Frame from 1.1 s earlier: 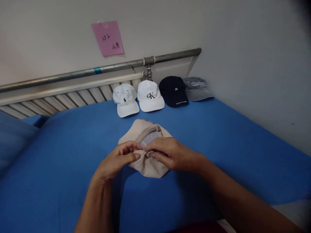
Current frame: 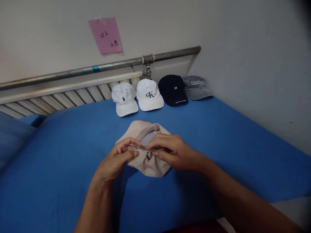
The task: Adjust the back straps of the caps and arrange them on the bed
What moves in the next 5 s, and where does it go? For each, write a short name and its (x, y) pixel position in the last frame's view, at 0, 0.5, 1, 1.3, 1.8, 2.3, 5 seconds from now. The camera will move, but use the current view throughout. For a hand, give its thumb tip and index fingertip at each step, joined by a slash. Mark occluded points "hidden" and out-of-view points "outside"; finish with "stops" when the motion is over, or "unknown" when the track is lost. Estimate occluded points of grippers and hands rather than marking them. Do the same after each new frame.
beige baseball cap: (146, 148) (147, 146) (146, 151) (144, 157) (139, 161) (140, 156) (122, 172)
left hand: (140, 151)/(140, 146) (145, 153)/(148, 149) (137, 151)/(142, 151) (130, 152)/(133, 156) (120, 147)/(122, 153) (127, 139)/(118, 155) unknown
right hand: (155, 152)/(147, 154) (157, 144)/(150, 142) (159, 150)/(153, 147) (163, 153)/(155, 151) (159, 167)/(148, 154) (160, 150)/(157, 153) (145, 142)/(147, 147)

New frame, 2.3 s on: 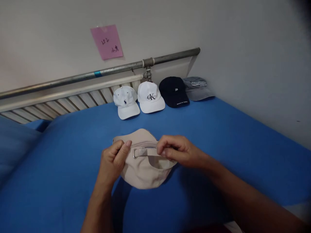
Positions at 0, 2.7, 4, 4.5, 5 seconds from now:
beige baseball cap: (143, 159) (125, 175) (129, 166) (124, 173) (138, 147)
right hand: (162, 152)/(159, 155) (147, 144)/(149, 150) (148, 144)/(147, 149) (145, 147)/(150, 155) (153, 135)/(150, 139)

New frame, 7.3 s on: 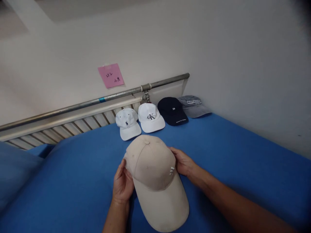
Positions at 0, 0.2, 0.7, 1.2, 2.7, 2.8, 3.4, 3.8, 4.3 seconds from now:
beige baseball cap: (155, 179) (152, 179) (130, 172) (132, 174) (132, 185) (134, 182) (136, 171) (139, 164) (142, 144)
left hand: (126, 161)/(128, 154) (121, 160)/(124, 153) (99, 164)/(98, 157) (105, 185)/(93, 169) unknown
right hand: (164, 147)/(164, 149) (164, 146)/(164, 149) (156, 174)/(151, 166) (159, 167)/(152, 161) (155, 173)/(150, 167) (157, 170)/(151, 165) (158, 166)/(153, 160) (159, 161)/(156, 154) (160, 153)/(159, 146)

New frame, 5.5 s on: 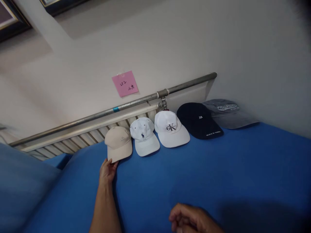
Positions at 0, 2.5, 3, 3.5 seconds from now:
left hand: (112, 159)/(109, 156) (128, 155)/(114, 151) (128, 153)/(119, 149) (131, 156)/(133, 156)

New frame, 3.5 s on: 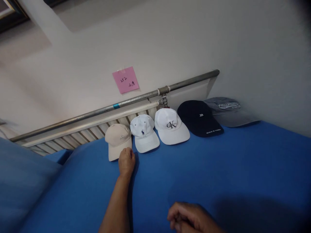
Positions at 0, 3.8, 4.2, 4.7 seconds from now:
left hand: (131, 152)/(133, 152) (173, 183)/(177, 185) stops

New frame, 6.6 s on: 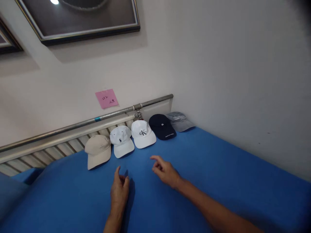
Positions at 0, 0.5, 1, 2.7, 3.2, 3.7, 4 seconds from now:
gray cap with white lettering: (180, 121) (180, 121) (180, 121) (190, 122) (138, 174) (136, 175) (140, 175)
left hand: (126, 175)/(119, 166) (117, 173)/(99, 163) (120, 174)/(106, 162) unknown
right hand: (154, 168)/(149, 159) (164, 154)/(166, 136) (163, 154)/(165, 136) (195, 130)/(195, 130) (163, 164)/(162, 164) (147, 156)/(143, 155) (148, 154)/(146, 151)

